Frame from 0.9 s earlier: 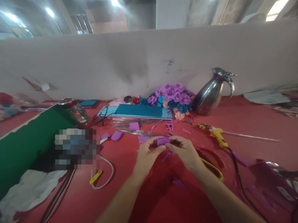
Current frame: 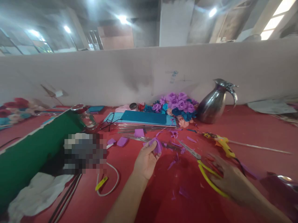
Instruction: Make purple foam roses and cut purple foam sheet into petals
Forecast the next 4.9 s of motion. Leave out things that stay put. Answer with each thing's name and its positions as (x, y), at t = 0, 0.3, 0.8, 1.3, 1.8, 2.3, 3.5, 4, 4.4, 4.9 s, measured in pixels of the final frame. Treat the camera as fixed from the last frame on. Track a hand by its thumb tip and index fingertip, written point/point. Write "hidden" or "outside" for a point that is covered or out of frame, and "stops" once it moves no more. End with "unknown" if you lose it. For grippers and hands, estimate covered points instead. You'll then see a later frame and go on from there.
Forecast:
yellow-handled scissors: (189, 159) (178, 157) (176, 158) (177, 159) (177, 161) (178, 160) (177, 161) (183, 157) (190, 158) (200, 160)
purple foam petal stack: (157, 146) (153, 145) (154, 145) (155, 145) (156, 145) (155, 146) (156, 146) (156, 145) (158, 150) (149, 148)
left hand: (156, 142)/(153, 141) (153, 141)/(152, 140) (154, 141)/(153, 141) (155, 141)/(153, 141) (156, 141)/(154, 141) (155, 142)/(153, 141) (156, 143)/(154, 142) (158, 143)/(155, 140) (162, 150)/(157, 141) (146, 145)/(146, 143)

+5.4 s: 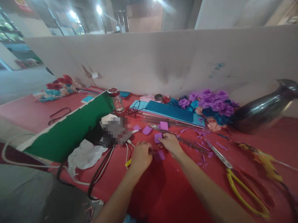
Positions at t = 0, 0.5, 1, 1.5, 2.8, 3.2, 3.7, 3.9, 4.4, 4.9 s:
purple foam petal stack: (147, 130) (147, 130) (147, 130) (152, 136) stops
flat purple foam scrap: (161, 155) (159, 154) hidden hidden (173, 141) stops
left hand: (152, 150)/(154, 152) (152, 151)/(156, 154) (142, 129)/(143, 130) (148, 135)/(151, 135) (149, 140)/(152, 138) (134, 166)/(138, 168) (123, 169)/(128, 166) (124, 169)/(128, 165) (126, 168)/(131, 164) (137, 163)/(144, 157)
right hand: (160, 139)/(159, 139) (166, 138)/(164, 134) (162, 142)/(159, 139) (162, 142)/(159, 139) (156, 147)/(151, 144) (147, 149)/(140, 147) (130, 145)/(128, 143) (130, 145)/(128, 144) (137, 148)/(135, 147) (160, 149)/(157, 148)

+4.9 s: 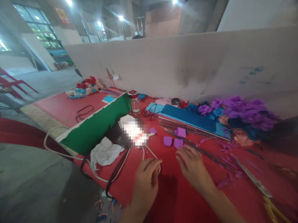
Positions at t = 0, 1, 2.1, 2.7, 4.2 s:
folded purple foam sheet: (182, 132) (182, 132) (182, 132) (186, 122) (231, 163)
left hand: (156, 168)/(163, 163) (169, 149)/(171, 143) (186, 185)/(191, 167) (187, 125)/(185, 126) (238, 170)/(232, 155)
right hand: (179, 156)/(175, 154) (198, 165)/(193, 163) (200, 168)/(196, 170) (207, 159)/(204, 156) (246, 167)/(242, 156)

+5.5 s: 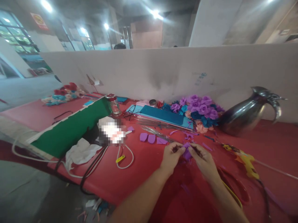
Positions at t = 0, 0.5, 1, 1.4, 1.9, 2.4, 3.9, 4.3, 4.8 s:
folded purple foam sheet: (187, 151) (186, 149) (187, 149) (185, 149) (185, 147) (183, 144) (186, 150) (185, 150) (183, 153)
left hand: (187, 148)/(185, 149) (183, 146)/(183, 147) (183, 147)/(183, 147) (186, 148)/(185, 147) (185, 148)/(184, 145) (182, 143)/(182, 140) (182, 150)/(184, 143) (184, 149)/(186, 145) (181, 146)/(184, 144)

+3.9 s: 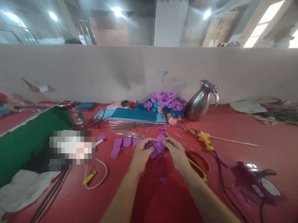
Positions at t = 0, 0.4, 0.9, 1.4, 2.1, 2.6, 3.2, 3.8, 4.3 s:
folded purple foam sheet: (158, 147) (158, 147) (157, 150) (152, 197) (129, 194) (129, 181) (133, 182) (134, 176) (158, 146)
thin purple foam piece: (115, 151) (115, 151) (115, 151) (115, 151) hidden hidden (139, 141) (139, 138) (139, 138)
left hand: (156, 147)/(156, 141) (157, 146)/(159, 142) (154, 145)/(157, 141) (148, 192)/(152, 193) (128, 193)/(130, 170) (127, 178)/(129, 166) (128, 184)/(136, 172) (130, 175)/(133, 164) (159, 144)/(158, 136)
right hand: (162, 141)/(161, 143) (162, 141)/(163, 143) (162, 141)/(160, 145) (145, 148)/(141, 150) (117, 140)/(117, 144) (147, 141)/(145, 141) (147, 136)/(144, 138) (142, 143)/(139, 145) (163, 141)/(161, 139)

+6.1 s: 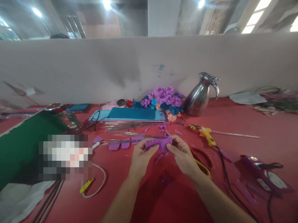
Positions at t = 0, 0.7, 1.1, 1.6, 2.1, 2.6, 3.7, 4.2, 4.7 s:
yellow-handled scissors: (198, 159) (185, 150) (187, 149) hidden hidden (179, 171) (190, 178) (191, 163) (191, 153)
folded purple foam sheet: (159, 144) (157, 144) (155, 142) (155, 145) (158, 148) (159, 150) (116, 133) (116, 128) hidden
small purple foam square: hidden hidden hidden hidden (168, 143) (167, 146) (165, 152) stops
left hand: (159, 145)/(157, 142) (158, 145)/(155, 143) (153, 145)/(152, 142) (154, 146)/(154, 144) (161, 148)/(160, 148) (164, 150)/(162, 150) (121, 131)/(122, 130) (119, 122)/(117, 120) unknown
right hand: (167, 145)/(167, 141) (191, 158)/(187, 152) (198, 163)/(191, 146) unknown

